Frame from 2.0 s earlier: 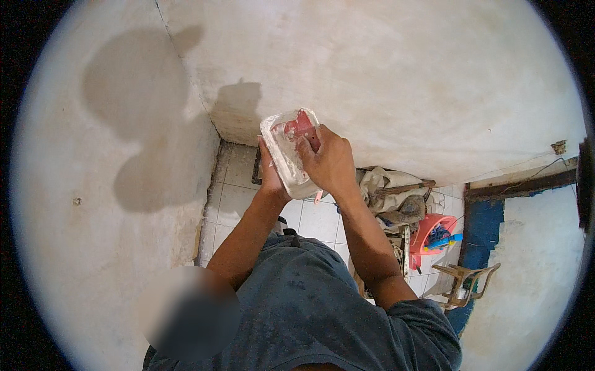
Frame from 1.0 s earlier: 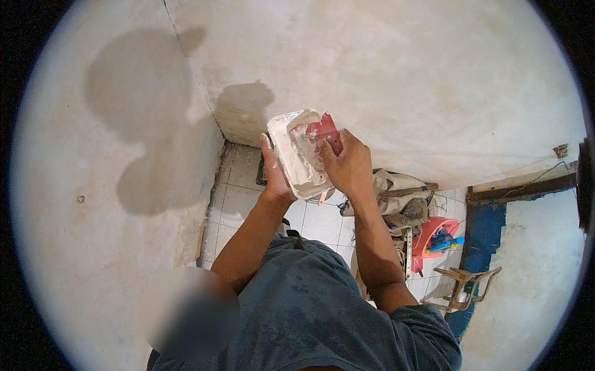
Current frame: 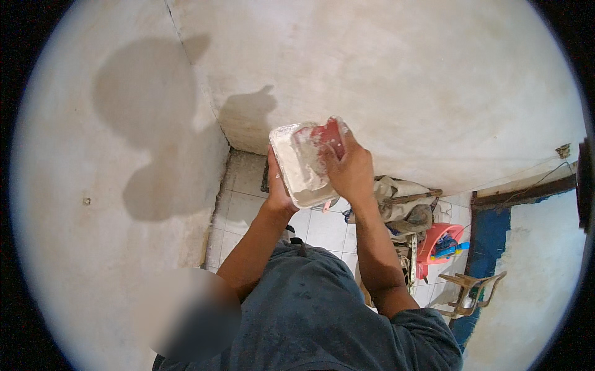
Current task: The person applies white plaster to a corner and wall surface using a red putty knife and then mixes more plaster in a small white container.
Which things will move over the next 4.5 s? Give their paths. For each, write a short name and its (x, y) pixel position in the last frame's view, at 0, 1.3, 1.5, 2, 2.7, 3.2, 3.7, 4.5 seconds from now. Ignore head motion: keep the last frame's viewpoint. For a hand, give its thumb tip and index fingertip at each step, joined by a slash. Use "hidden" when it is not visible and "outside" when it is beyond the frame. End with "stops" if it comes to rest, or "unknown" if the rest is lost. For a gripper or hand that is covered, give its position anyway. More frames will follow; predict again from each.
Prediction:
red putty knife: (321, 144) (336, 148) (310, 143) (331, 145) (312, 141) (320, 138) (336, 140) (322, 142)
right hand: (328, 150)/(339, 122) (336, 150)/(345, 125) (322, 154)/(329, 128) (336, 150)/(346, 126) (321, 153)/(330, 125) (327, 149)/(333, 122) (339, 144)/(346, 119) (328, 149)/(336, 123)

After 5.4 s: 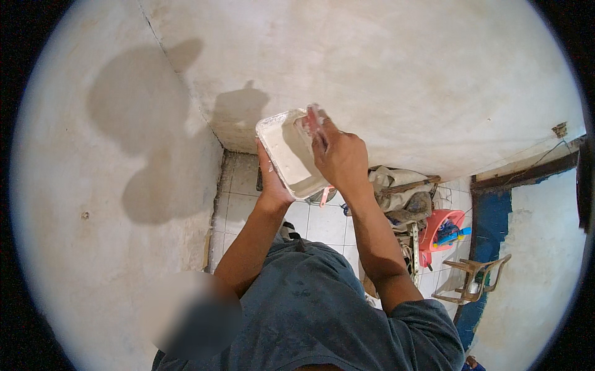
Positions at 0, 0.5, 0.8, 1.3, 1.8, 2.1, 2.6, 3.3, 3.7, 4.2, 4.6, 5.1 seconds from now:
white rectangular plaster container: (293, 155) (289, 151) (285, 148) (286, 145) (287, 146) (288, 146) (284, 146) (285, 149) (284, 155) stops
red putty knife: (311, 127) (302, 128) (294, 138) (278, 165) (280, 147) (285, 136) (276, 147) (276, 153) (298, 132) (294, 134) (291, 135) (289, 136)
left hand: (255, 140)/(297, 123) (254, 141)/(290, 122) (250, 146)/(278, 126) (246, 153)/(273, 134) (247, 155)/(270, 134) (247, 150)/(270, 129) (246, 149)/(272, 128) (246, 154)/(270, 136) (248, 142)/(282, 121) (251, 142)/(290, 124) stops
right hand: (321, 134)/(323, 108) (303, 152)/(298, 122) (293, 164)/(284, 137) (275, 201)/(259, 177) (281, 172)/(274, 147) (284, 167)/(278, 143) (282, 171)/(274, 147) (278, 180)/(270, 158) (304, 143)/(299, 121) (300, 141)/(295, 119) (299, 142)/(296, 122) (294, 147)/(291, 122)

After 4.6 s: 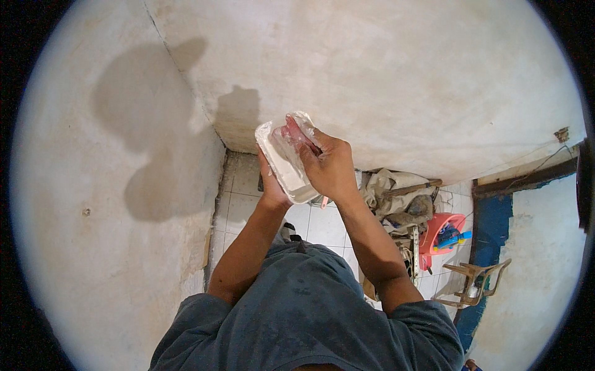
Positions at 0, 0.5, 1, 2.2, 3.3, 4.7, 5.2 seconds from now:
white rectangular plaster container: (289, 159) (287, 158) (290, 161) (287, 162) (203, 224) (158, 260) (151, 205)
red putty knife: (296, 136) (293, 138) (305, 141) (311, 142) (198, 213) (183, 225) (175, 123)
left hand: (258, 142)/(293, 125) (257, 142)/(291, 126) (260, 143)/(296, 130) (248, 147)/(289, 128) (169, 228)/(189, 192) (129, 264)/(144, 226) (128, 215)/(135, 188)
right hand: (303, 144)/(300, 124) (298, 148)/(296, 124) (310, 144)/(311, 131) (329, 135)/(329, 119) (207, 212)/(207, 198) (192, 216)/(193, 201) (186, 119)/(183, 113)

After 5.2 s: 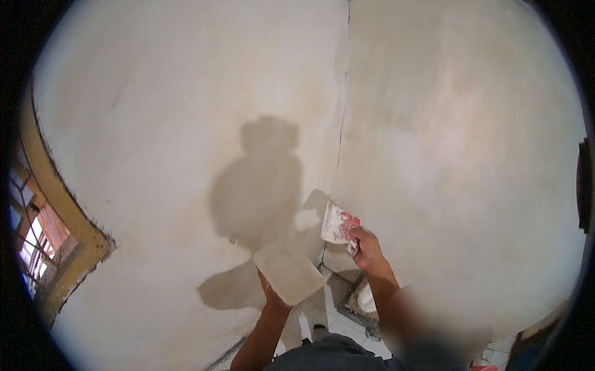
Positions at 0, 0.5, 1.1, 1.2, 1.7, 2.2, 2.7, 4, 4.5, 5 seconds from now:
white rectangular plaster container: (288, 271) hidden hidden hidden hidden hidden hidden (289, 270) (295, 269) (316, 242)
red putty knife: (340, 226) (342, 8) (359, 9) outside outside outside (332, 94) (325, 98) (320, 158) (349, 180)
right hand: (351, 228)/(349, 222) (349, 22)/(349, 15) (360, 4)/(361, 6) outside outside outside (347, 111)/(341, 100) (339, 107)/(335, 103) (334, 171)/(329, 162) (358, 175)/(355, 169)

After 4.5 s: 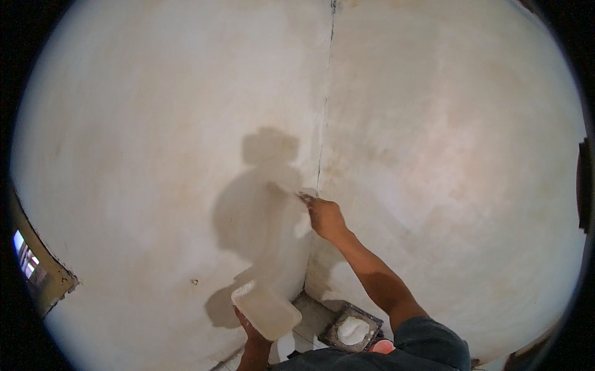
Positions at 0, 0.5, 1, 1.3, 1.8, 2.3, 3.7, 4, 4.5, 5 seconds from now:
white rectangular plaster container: (267, 310) (290, 283) (302, 275) (307, 273) (304, 276) (295, 269) (253, 311) (254, 312) (258, 310) (252, 305)
red putty knife: (294, 194) (325, 218) (313, 261) (308, 267) (312, 256) (319, 252) (310, 156) (298, 222) (309, 150) (305, 174)
left hand: (234, 303)/(255, 289) (253, 281)/(276, 263) (266, 270)/(297, 251) (275, 266)/(303, 249) (271, 270)/(299, 254) (262, 264)/(287, 247) (222, 297)/(247, 287) (221, 297)/(245, 289) (226, 295)/(250, 288) (219, 291)/(243, 282)
right hand: (308, 207)/(303, 198) (335, 213)/(332, 205) (319, 252)/(321, 242) (315, 259)/(317, 249) (319, 245)/(317, 235) (324, 242)/(322, 237) (322, 155)/(320, 155) (305, 209)/(301, 213) (305, 168)/(307, 169) (308, 166)/(309, 168)

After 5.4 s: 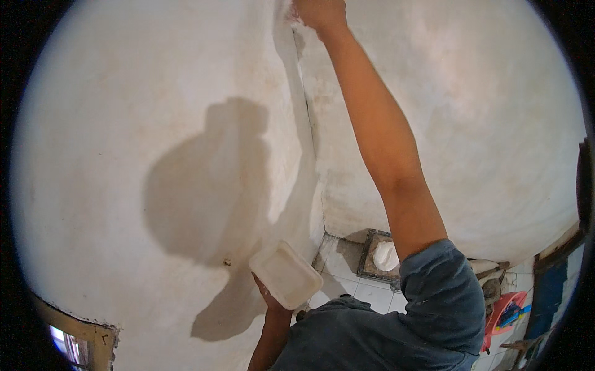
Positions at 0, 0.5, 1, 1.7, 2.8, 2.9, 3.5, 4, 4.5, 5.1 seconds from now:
white rectangular plaster container: (285, 275) (292, 271) (285, 273) (301, 264) (322, 249) (322, 248) (323, 246) (315, 245) (299, 257) (290, 276)
red putty knife: (292, 13) (313, 168) (318, 168) (325, 169) (324, 234) (329, 230) (320, 240) (330, 223) (324, 176) (317, 159)
left hand: (255, 268)/(275, 250) (261, 272)/(275, 253) (253, 275)/(268, 250) (272, 262)/(283, 242) (287, 247)/(312, 224) (286, 247)/(312, 225) (291, 242)/(317, 223) (281, 243)/(303, 224) (268, 258)/(283, 240) (263, 280)/(271, 264)
right hand: outside/(305, 1) (313, 173)/(313, 170) outside (333, 175)/(336, 163) (332, 233)/(330, 215) (334, 229)/(332, 212) (327, 236)/(325, 223) (337, 215)/(334, 207) (332, 178)/(334, 174) (319, 160)/(319, 155)

